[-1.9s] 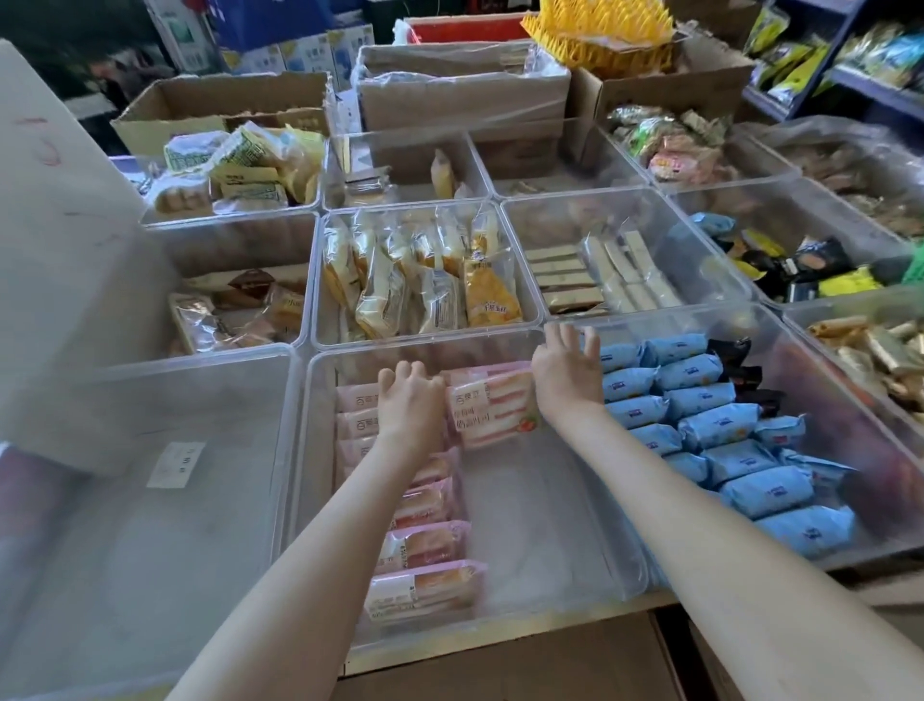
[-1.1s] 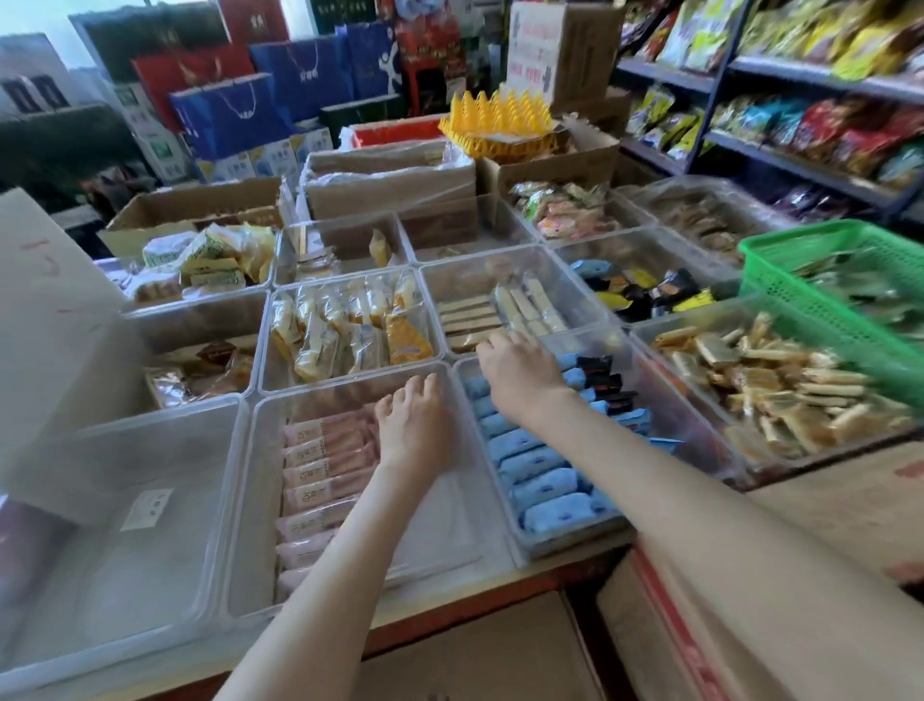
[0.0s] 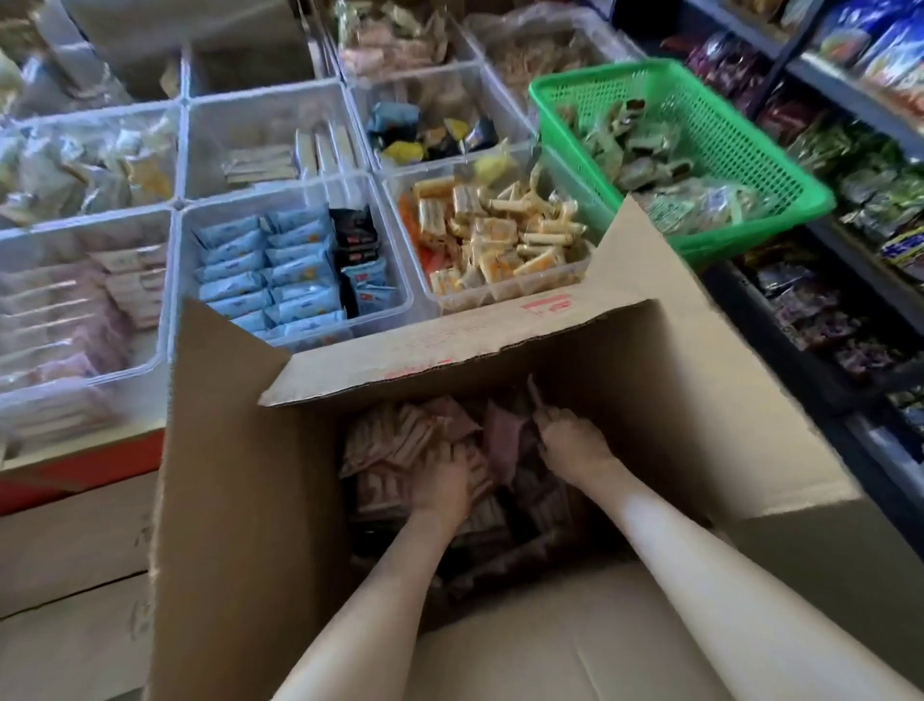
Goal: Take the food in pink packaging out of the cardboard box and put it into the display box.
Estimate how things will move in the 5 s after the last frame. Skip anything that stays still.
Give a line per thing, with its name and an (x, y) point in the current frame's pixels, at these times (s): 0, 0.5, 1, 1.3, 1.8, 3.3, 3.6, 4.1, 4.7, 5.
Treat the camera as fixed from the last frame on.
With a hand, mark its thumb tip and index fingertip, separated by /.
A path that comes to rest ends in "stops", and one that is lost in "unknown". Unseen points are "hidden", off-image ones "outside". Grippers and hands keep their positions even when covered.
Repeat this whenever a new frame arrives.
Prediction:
pink snack packet: (502, 438) (502, 438) (497, 443) (489, 447) (420, 499) outside (93, 275) (135, 303) (138, 315) (140, 322)
left hand: (470, 462)/(454, 426) (478, 477)/(480, 455) (492, 450)/(491, 449) (489, 439)/(504, 447) (376, 510)/(403, 482) outside (30, 285)/(40, 286) (65, 304)/(86, 291) (86, 271)/(88, 232) (144, 378)/(136, 298)
right hand: (545, 437)/(535, 399) (524, 420)/(526, 419) (509, 455)/(495, 415) (506, 460)/(487, 441) (457, 573)/(457, 572) (63, 208)/(59, 217) (143, 233)/(150, 240) (161, 262)/(169, 251) (84, 241)/(87, 217) (187, 363)/(170, 312)

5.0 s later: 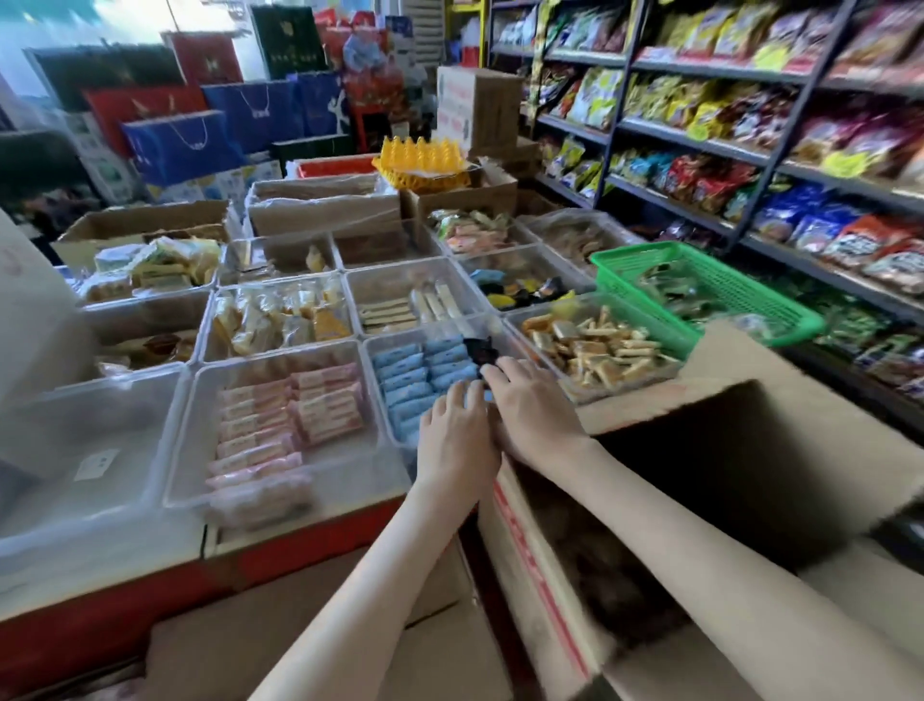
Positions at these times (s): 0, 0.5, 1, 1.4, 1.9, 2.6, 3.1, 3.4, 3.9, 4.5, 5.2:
pink snack packet: hidden hidden hidden (679, 583) (679, 583) (662, 519) (706, 488) (656, 474) (349, 376) (327, 417) (333, 435)
left hand: (488, 423)/(478, 375) (673, 562)/(638, 515) (611, 563)/(601, 537) (644, 575)/(633, 534) (647, 580)/(649, 541) (671, 519)/(657, 518) (673, 470)/(686, 494) (579, 459)/(604, 486) (290, 381)/(302, 386) (274, 416)/(291, 410) (307, 421)/(310, 387)
right hand: (499, 418)/(490, 385) (723, 535)/(707, 498) (668, 539)/(648, 512) (671, 550)/(656, 530) (678, 542)/(669, 542) (677, 503)/(679, 502) (751, 448)/(731, 448) (701, 415)/(699, 425) (397, 329)/(405, 329) (364, 379)/(362, 380) (358, 402)/(349, 381)

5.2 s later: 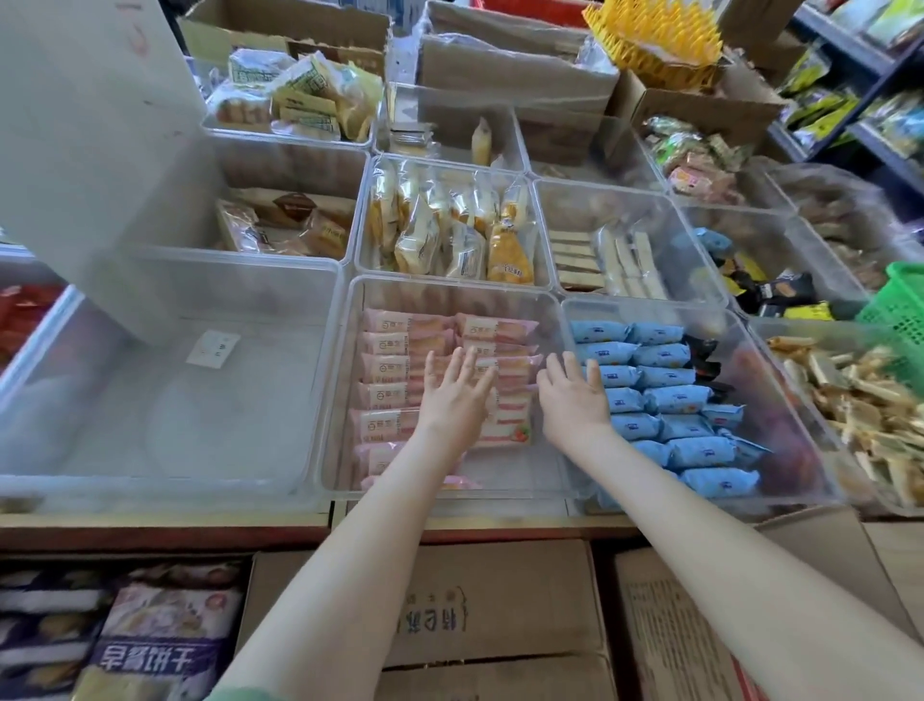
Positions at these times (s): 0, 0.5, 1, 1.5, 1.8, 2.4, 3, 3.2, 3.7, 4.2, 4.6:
pink snack packet: (714, 608) (714, 608) (714, 608) (714, 608) (714, 608) (714, 608) (714, 608) (714, 608) (714, 608) (808, 600) outside
large open cardboard box: (780, 614) (780, 614) (795, 613) (731, 599) (722, 596) (771, 617) (830, 645) stops
left hand: (479, 400)/(492, 354) (755, 516)/(743, 453) outside (880, 610)/(892, 527) (846, 560)/(829, 482) (843, 563)/(862, 489) (880, 646)/(884, 566) (850, 682)/(844, 599) (779, 683)/(757, 604) (827, 625)/(824, 617) outside
right hand: (556, 401)/(544, 362) (775, 500)/(774, 465) outside outside (919, 525)/(921, 447) outside outside (885, 648)/(863, 579) (761, 620)/(741, 624) (860, 643)/(851, 635) outside

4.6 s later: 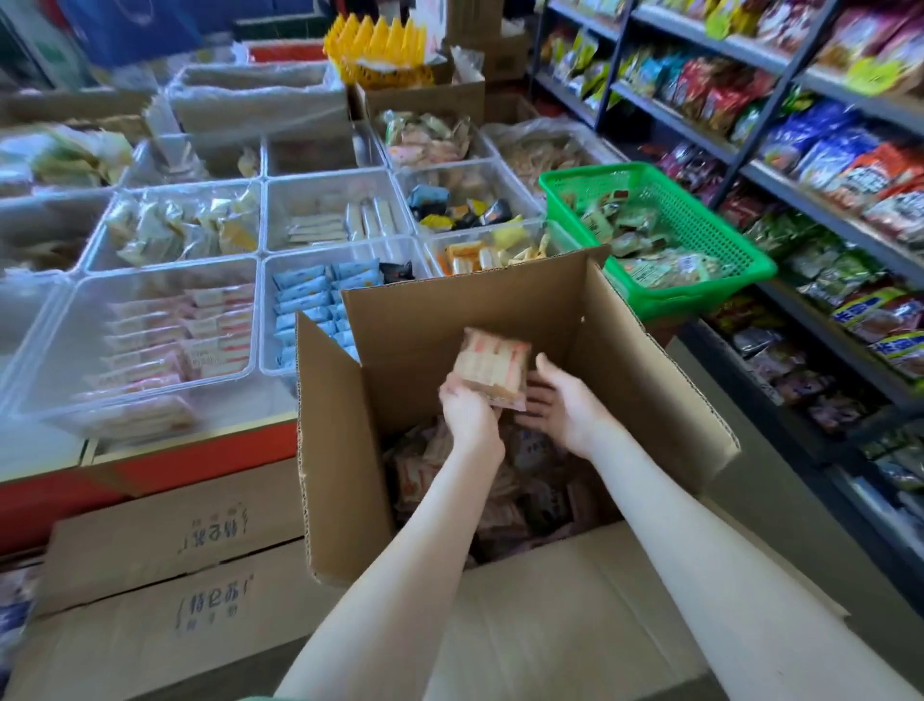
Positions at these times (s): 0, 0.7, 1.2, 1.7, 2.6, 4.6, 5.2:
pink snack packet: (492, 367) (294, 438) (137, 328) (193, 325) (213, 368) stops
pink snack packet: hidden hidden hidden hidden hidden (450, 434) (501, 413)
left hand: (454, 375)/(466, 370) (156, 407)/(229, 417) (45, 297)/(75, 329) (142, 315)/(150, 317) (159, 358)/(170, 361) (439, 440)/(411, 486) (451, 399)/(469, 410)
right hand: (534, 356)/(512, 376) (333, 378)/(313, 399) (169, 283)/(163, 291) (226, 294)/(233, 296) (246, 334)/(247, 322) (452, 425)/(456, 420) (521, 382)/(508, 401)

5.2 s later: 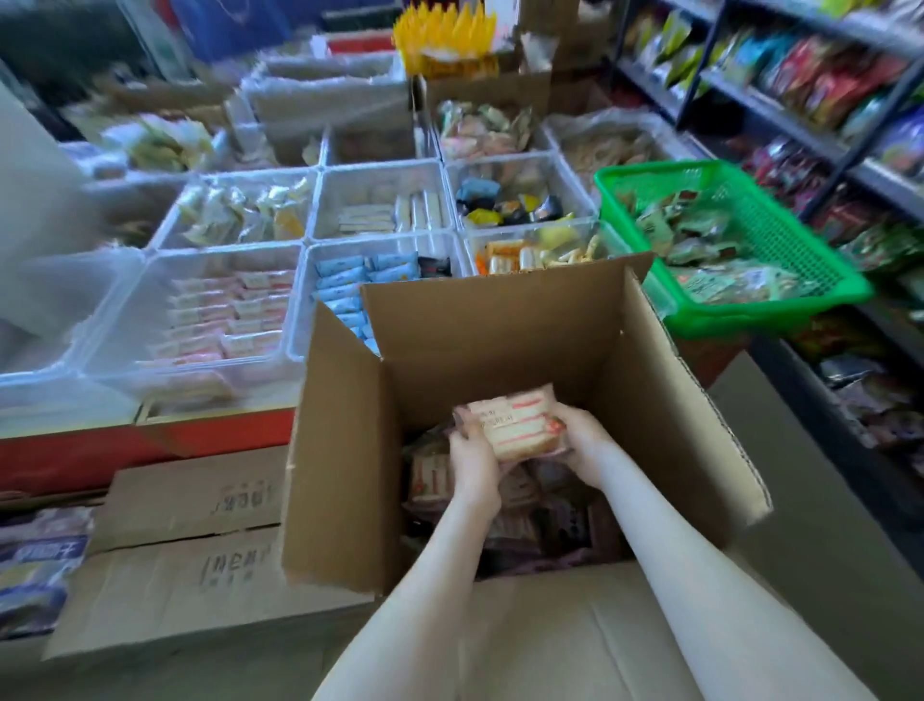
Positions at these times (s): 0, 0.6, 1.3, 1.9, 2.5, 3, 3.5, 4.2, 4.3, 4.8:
pink snack packet: (513, 425) (346, 315) (192, 312) (218, 316) (229, 337) (234, 341) (238, 354) stops
left hand: (461, 405)/(482, 418) (253, 295)/(301, 296) (136, 305)/(152, 299) (192, 315)/(216, 304) (191, 323)/(208, 325) (200, 329)/(211, 337) (199, 346)/(220, 345) (297, 277)/(302, 250) (363, 306)/(362, 272) (487, 450)/(493, 428)
right hand: (538, 395)/(524, 413) (428, 251)/(393, 266) (246, 289)/(235, 289) (251, 286)/(233, 286) (276, 308)/(277, 314) (281, 311)/(286, 313) (275, 333)/(276, 324) (331, 297)/(331, 243) (395, 323)/(401, 266) (549, 446)/(542, 403)

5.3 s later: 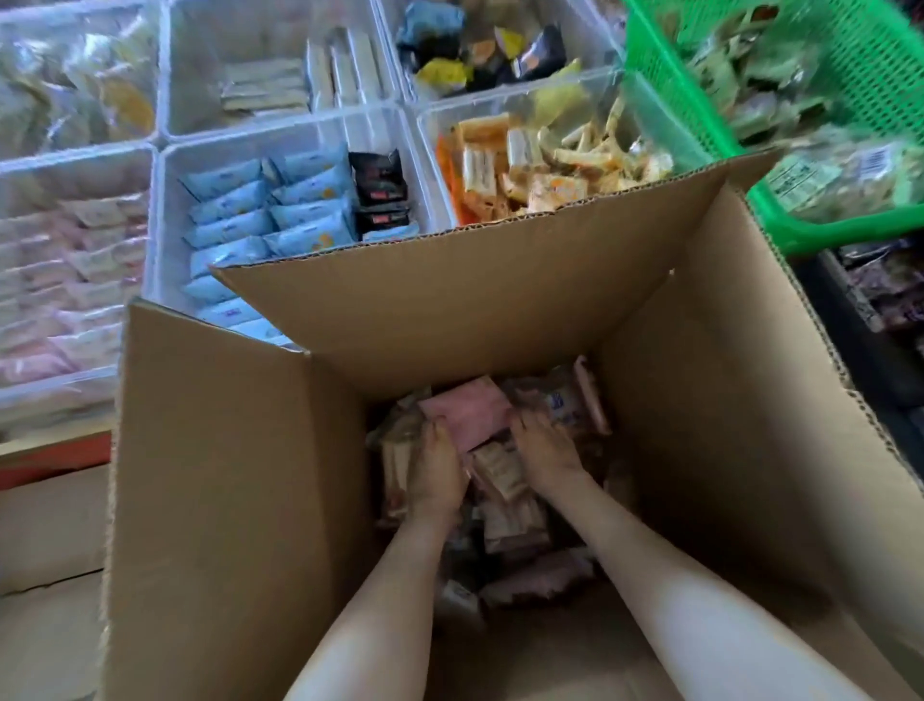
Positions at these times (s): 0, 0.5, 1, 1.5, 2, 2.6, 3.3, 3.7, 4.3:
pink snack packet: (469, 412) (474, 408) (512, 424) (367, 555) outside (6, 275) (103, 331) (132, 334) (126, 345)
left hand: (456, 438)/(447, 420) (454, 429)/(462, 436) (505, 440)/(537, 461) outside/(146, 586) outside outside outside (20, 364)/(40, 366) (46, 376)/(62, 376)
right hand: (526, 438)/(513, 402) (515, 457)/(497, 398) (523, 481)/(502, 436) outside/(279, 665) outside outside (71, 284)/(68, 292) (102, 279)/(99, 289) (39, 336)/(34, 299)

